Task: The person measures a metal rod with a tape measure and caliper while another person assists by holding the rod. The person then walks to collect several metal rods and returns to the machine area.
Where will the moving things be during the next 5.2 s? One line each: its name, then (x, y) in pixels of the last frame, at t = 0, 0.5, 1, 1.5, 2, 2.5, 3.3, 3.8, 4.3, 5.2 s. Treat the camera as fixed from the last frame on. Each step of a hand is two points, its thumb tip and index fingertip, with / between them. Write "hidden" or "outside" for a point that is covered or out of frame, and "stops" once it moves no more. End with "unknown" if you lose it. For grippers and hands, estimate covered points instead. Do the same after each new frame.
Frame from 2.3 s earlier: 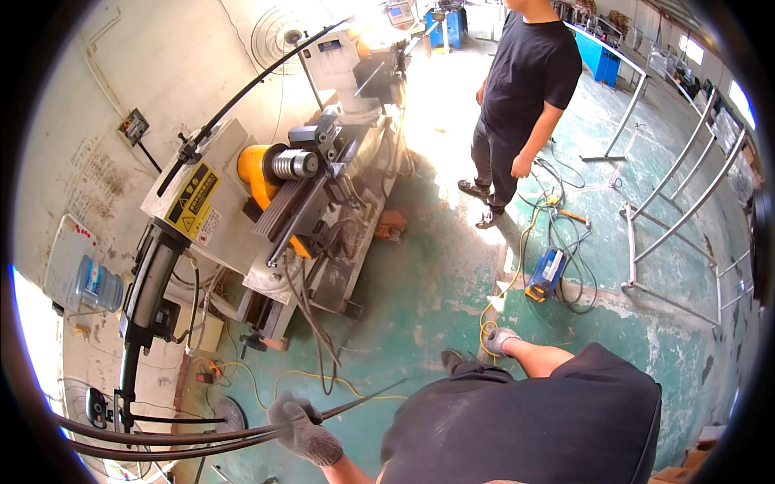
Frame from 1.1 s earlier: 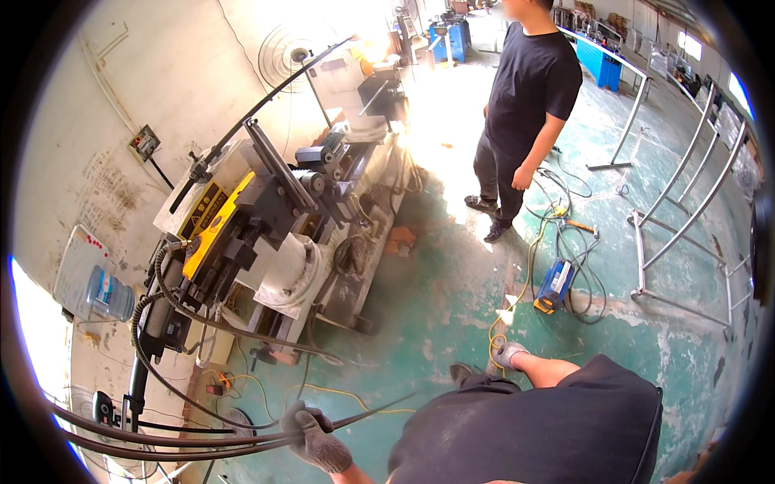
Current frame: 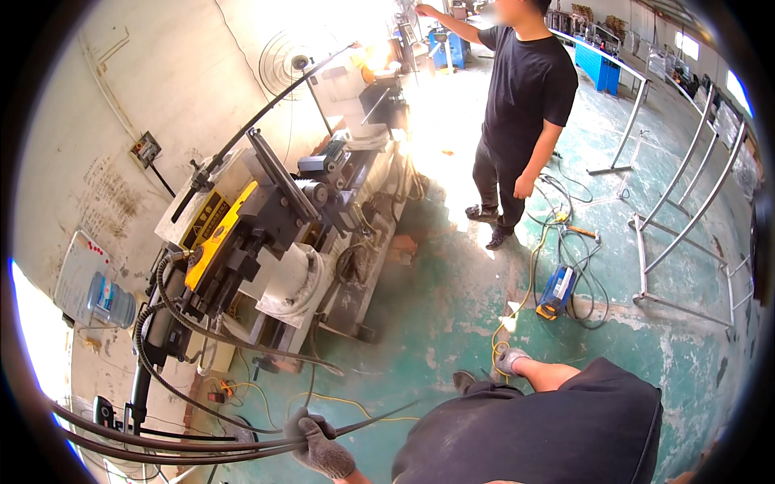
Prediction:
bundle of long dark metal rods: hidden (285, 445) (284, 444) (283, 443) (282, 444) (279, 445) (322, 425) (389, 461) outside outside
right hand: (498, 362)/(503, 362) (498, 363)/(501, 360) (496, 365)/(502, 359) (495, 367)/(502, 361) (495, 368)/(500, 363) (496, 368)/(500, 365) (515, 413)/(518, 413) outside outside outside

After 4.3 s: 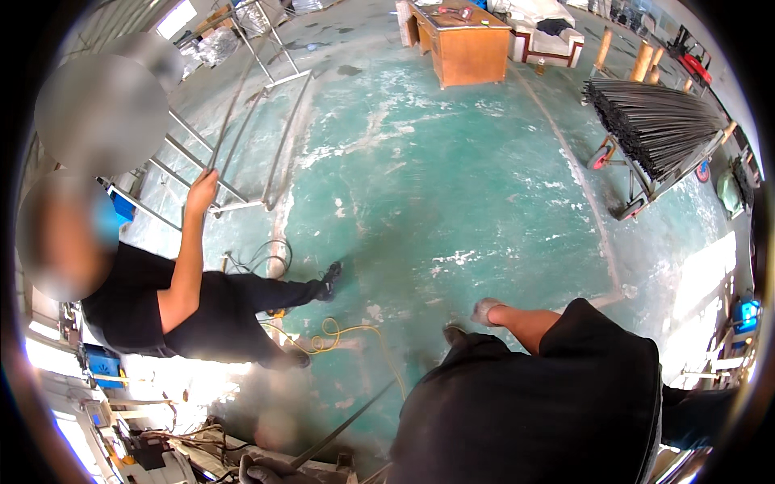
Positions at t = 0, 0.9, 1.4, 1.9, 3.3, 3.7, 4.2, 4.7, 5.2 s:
bundle of long dark metal rods: (288, 467) (249, 346) (343, 100) (416, 11) outside (494, 2) (499, 6) (506, 7) outside
red and black cordless angle grinder: (453, 13) (453, 13) (453, 13) (453, 13) (449, 13) (465, 5) (515, 16) (517, 28) (519, 30)
left hand: (253, 464)/(256, 458) (270, 323)/(273, 313) (361, 90)/(356, 96) (425, 12)/(424, 16) outside outside outside outside outside
right hand: (474, 320)/(479, 316) (523, 342)/(531, 345) (504, 186)/(506, 186) (512, 61)/(514, 63) (446, 16)/(446, 18) (465, 9)/(464, 11) (512, 17)/(515, 19) (515, 28)/(515, 31) (517, 27)/(520, 29)

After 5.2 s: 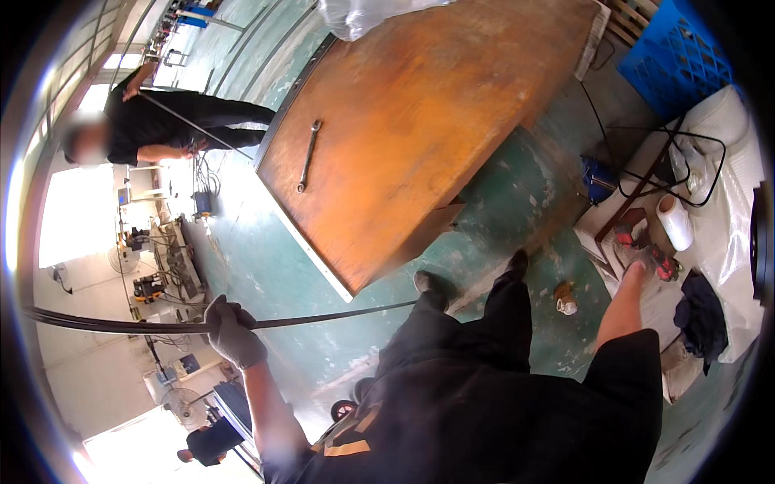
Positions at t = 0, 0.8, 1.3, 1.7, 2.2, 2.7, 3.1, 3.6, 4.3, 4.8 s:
bundle of long dark metal rods: (206, 328) (201, 373) (238, 342) (270, 318) (212, 384) (239, 388) (278, 358) (272, 330) (246, 309) (234, 375)
metal wrench: (309, 156) (316, 165) (549, 264) (639, 268) stops
clear plastic bag: (369, 12) (369, 12) (369, 12) (369, 12) (369, 12) (369, 12) outside outside (701, 327) (687, 288)
left hand: (218, 304)/(223, 297) (204, 356)/(205, 352) (192, 330)/(199, 327) (234, 297)/(237, 294) (230, 351)/(229, 345) (215, 377)/(219, 371) (217, 354)/(218, 349) (223, 271)/(225, 264) (236, 283)/(229, 279) (252, 346)/(251, 339)
right hand: (649, 241)/(650, 248) (329, 161)/(331, 157) (572, 247)/(564, 247) (640, 257)/(639, 257) (598, 276)/(600, 281) (469, 124)/(478, 88) (380, 9)/(373, 3) outside (734, 313)/(735, 320) (684, 285)/(683, 288)

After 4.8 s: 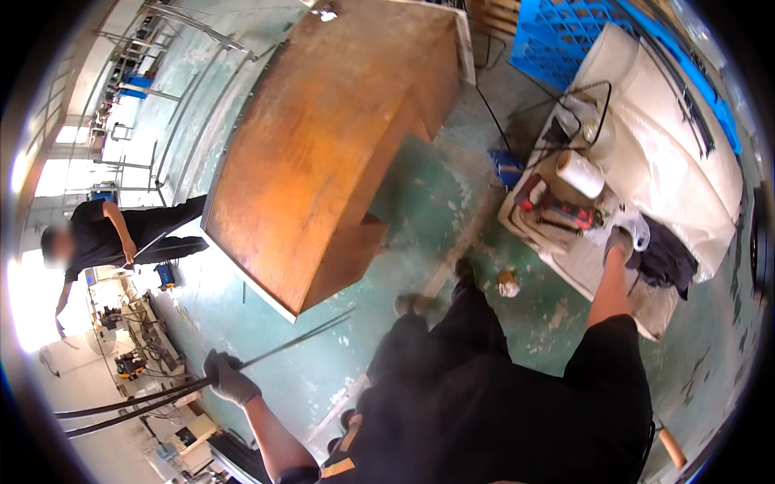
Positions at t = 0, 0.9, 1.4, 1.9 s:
bundle of long dark metal rods: (206, 381) (196, 436) (178, 431) (169, 403)
left hand: (217, 354)/(216, 350) (192, 417)/(189, 413) (173, 416)/(170, 412) (165, 391)/(164, 388)
right hand: (616, 225)/(618, 229) (312, 280)/(308, 268) (286, 287)/(283, 270) (265, 275)/(268, 264)

